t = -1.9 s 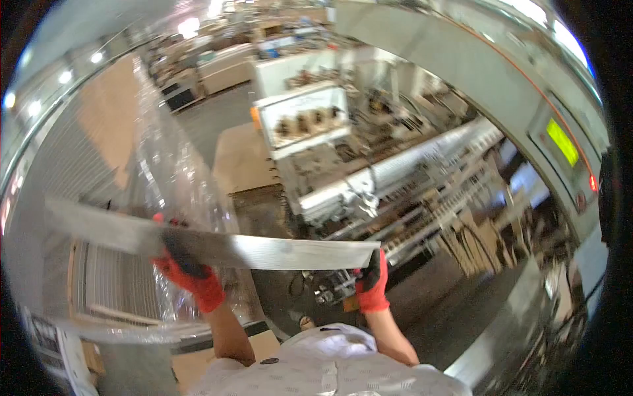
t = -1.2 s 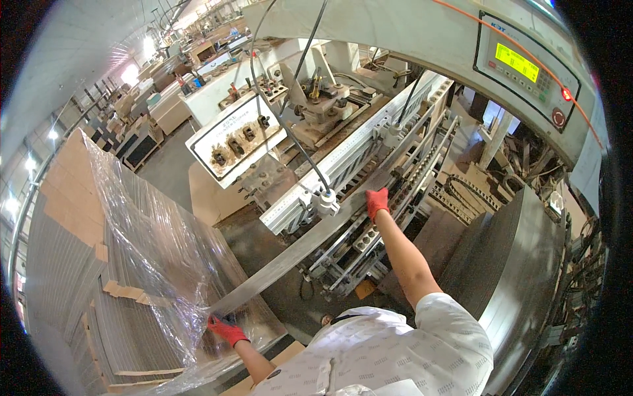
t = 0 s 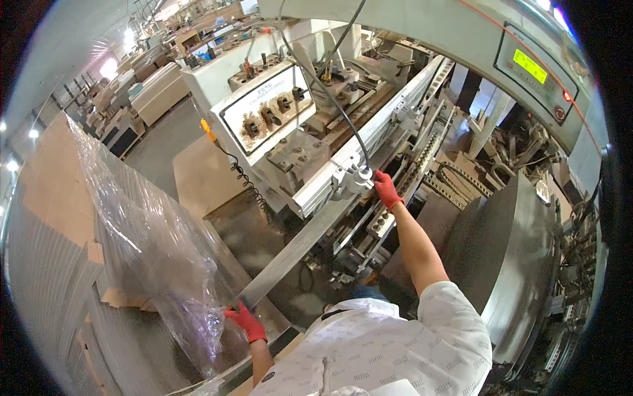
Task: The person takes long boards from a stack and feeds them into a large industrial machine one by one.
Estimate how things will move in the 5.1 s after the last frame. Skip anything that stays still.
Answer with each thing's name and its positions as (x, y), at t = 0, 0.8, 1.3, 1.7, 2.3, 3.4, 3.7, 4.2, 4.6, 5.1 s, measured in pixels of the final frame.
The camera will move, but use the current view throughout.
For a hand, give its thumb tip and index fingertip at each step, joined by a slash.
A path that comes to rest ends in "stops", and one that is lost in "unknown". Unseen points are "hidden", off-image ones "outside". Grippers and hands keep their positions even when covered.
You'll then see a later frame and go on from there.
long grey board: (331, 213) (329, 215) (327, 213) (325, 215) (325, 214) (421, 240) (460, 247) (465, 257) hidden hidden
left hand: (239, 301)/(233, 306) (248, 299)/(228, 294) (255, 301)/(243, 288) (255, 301)/(242, 287) (278, 276)/(265, 259) (366, 302)/(359, 274) (424, 292)/(423, 267) (374, 286)/(375, 265) (293, 267)/(276, 256) (93, 246)/(76, 265)
right hand: (373, 183)/(373, 175) (372, 202)/(374, 189) (374, 221)/(373, 215) (374, 222)/(374, 214) (369, 221)/(369, 215) (426, 233)/(424, 235) (432, 253)/(445, 258) (449, 278)/(463, 276) (394, 247)/(397, 234) (357, 253)/(353, 250)

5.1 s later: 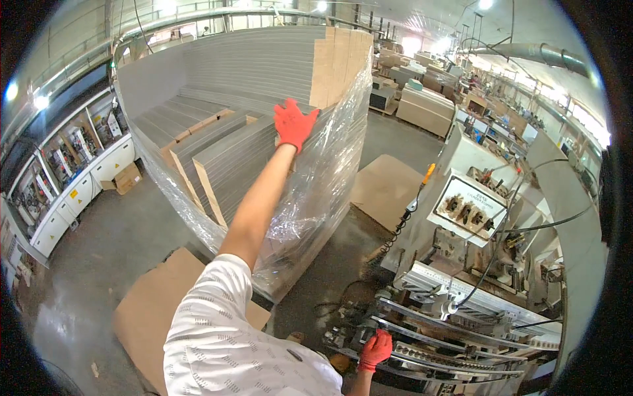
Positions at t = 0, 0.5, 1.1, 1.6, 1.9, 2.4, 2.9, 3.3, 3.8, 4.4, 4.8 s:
long grey board: (242, 111) (242, 111) (316, 233) (382, 307) (401, 309) (402, 303) (399, 302) (402, 302) (406, 304) (402, 304) (399, 301)
left hand: (315, 114)/(293, 102) (285, 134)/(282, 129) (318, 240)/(323, 219) (267, 224)/(270, 217) (282, 243)/(289, 239) (293, 250)/(296, 243) (295, 258)/(297, 245) (295, 257)/(298, 242) (312, 269)/(323, 251) (309, 266)/(320, 250) (308, 264)/(320, 250)
right hand: (376, 337)/(378, 332) (376, 336)/(378, 333) (380, 317)/(379, 301) (443, 339)/(437, 341) (434, 322)/(438, 330) (433, 322)/(442, 325) (434, 328)/(445, 327) (434, 325)/(440, 323) (405, 340)/(410, 337) stops

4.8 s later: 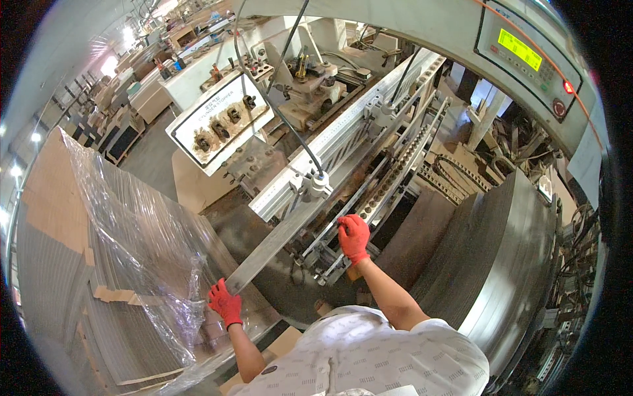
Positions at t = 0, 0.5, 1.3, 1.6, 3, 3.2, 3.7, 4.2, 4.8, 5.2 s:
long grey board: (303, 214) (302, 211) (361, 237) (425, 240) hidden hidden hidden hidden hidden hidden
long grey board: hidden hidden hidden hidden (75, 322) (71, 322) (83, 341) (169, 306) (316, 221) (301, 215)
left hand: (235, 296)/(223, 281) (244, 288)/(229, 272) (279, 314)/(269, 292) (372, 300)/(362, 283) (90, 255)/(77, 273) (89, 263)/(76, 276) (106, 313)/(101, 324) (188, 301)/(168, 288) (205, 311)/(200, 305) (212, 308)/(208, 303)
right hand: (343, 226)/(342, 220) (341, 226)/(340, 221) (352, 246)/(348, 244) (397, 243)/(412, 250) (316, 252)/(313, 239) (316, 252)/(313, 240) (318, 244)/(316, 233) (277, 268)/(273, 244) (350, 188)/(359, 184) (331, 191)/(339, 183)

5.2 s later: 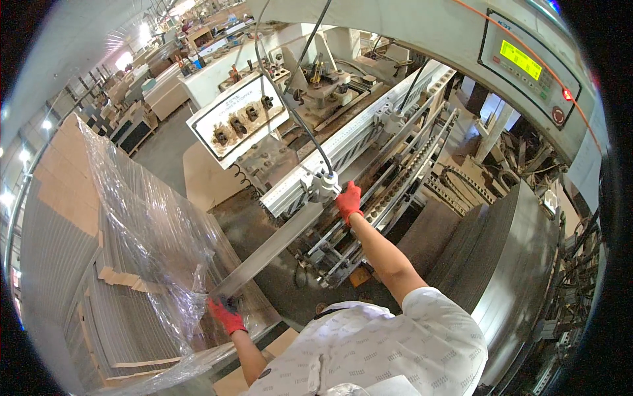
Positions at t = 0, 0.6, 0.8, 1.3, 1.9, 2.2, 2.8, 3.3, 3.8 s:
long grey board: (309, 215) (312, 213) (311, 214) (314, 212) (314, 211) (312, 213) (309, 215) (310, 212) (329, 227)
left hand: (214, 302)/(210, 296) (229, 294)/(216, 294) (233, 293)/(216, 294) (233, 291)/(215, 292) (245, 287)/(231, 271) (242, 288)/(229, 273) (242, 289)/(228, 273) (241, 286)/(228, 271) (244, 300)/(233, 283)
right hand: (339, 194)/(347, 187) (352, 192)/(354, 178) (352, 193)/(356, 179) (353, 202)/(355, 189) (348, 227)/(345, 224) (346, 227)/(344, 225) (344, 228)/(344, 225) (343, 223)/(344, 221) (312, 246)/(313, 243)

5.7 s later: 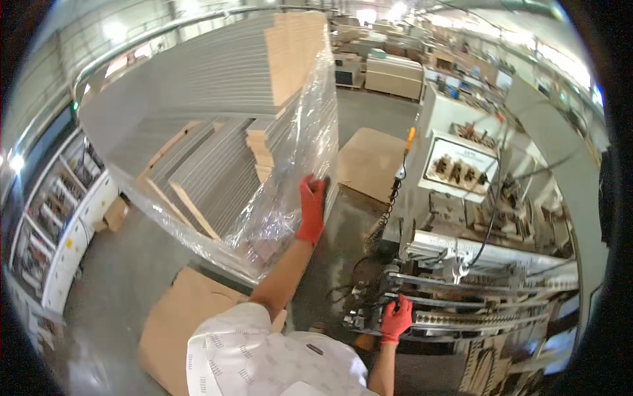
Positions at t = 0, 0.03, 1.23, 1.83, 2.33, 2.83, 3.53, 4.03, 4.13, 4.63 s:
long grey board: hidden hidden (234, 117) (227, 124) (227, 131) (262, 171) (341, 277) (372, 303) (389, 306) (414, 280)
left hand: (324, 189)/(321, 181) (309, 172)/(310, 169) (281, 138)/(297, 142) (275, 134)/(293, 136) (269, 142)/(278, 140) (264, 165)/(269, 153) (265, 221)/(257, 202) (267, 229)/(270, 220) (267, 235)/(274, 229) (277, 249)/(283, 244)
right hand: (396, 305)/(403, 299) (396, 304)/(401, 298) (392, 305)/(395, 303) (394, 305)/(395, 303) (394, 305)/(395, 303) (385, 299)/(388, 298) (453, 349)/(445, 335) (466, 354)/(464, 342) (463, 341)/(459, 335) (429, 289)/(439, 288)

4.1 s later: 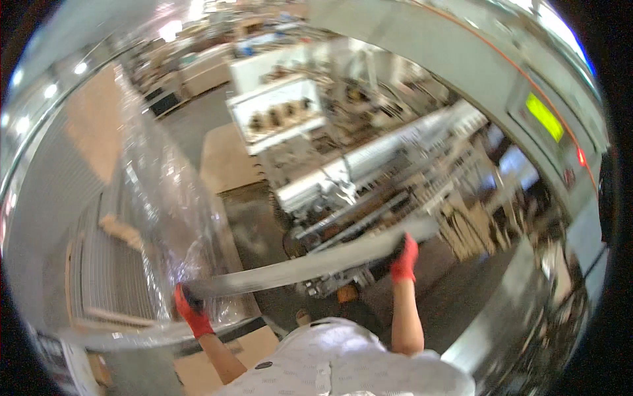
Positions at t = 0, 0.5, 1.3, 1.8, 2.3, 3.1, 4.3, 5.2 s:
long grey board: (316, 264) (325, 225) (319, 219) stops
left hand: (181, 290)/(184, 280) (201, 292)/(203, 285) (206, 284)/(209, 282) (208, 275)/(207, 269) (213, 272)/(208, 270) (216, 271)/(202, 266) (238, 271)/(227, 257) (238, 270)/(230, 253)
right hand: (411, 235)/(403, 233) (344, 220)/(353, 212) (349, 217)/(355, 209) (349, 219)/(357, 204) (351, 217)/(355, 210) (353, 217)/(356, 205) (358, 224)/(361, 216) (358, 223)/(361, 217)

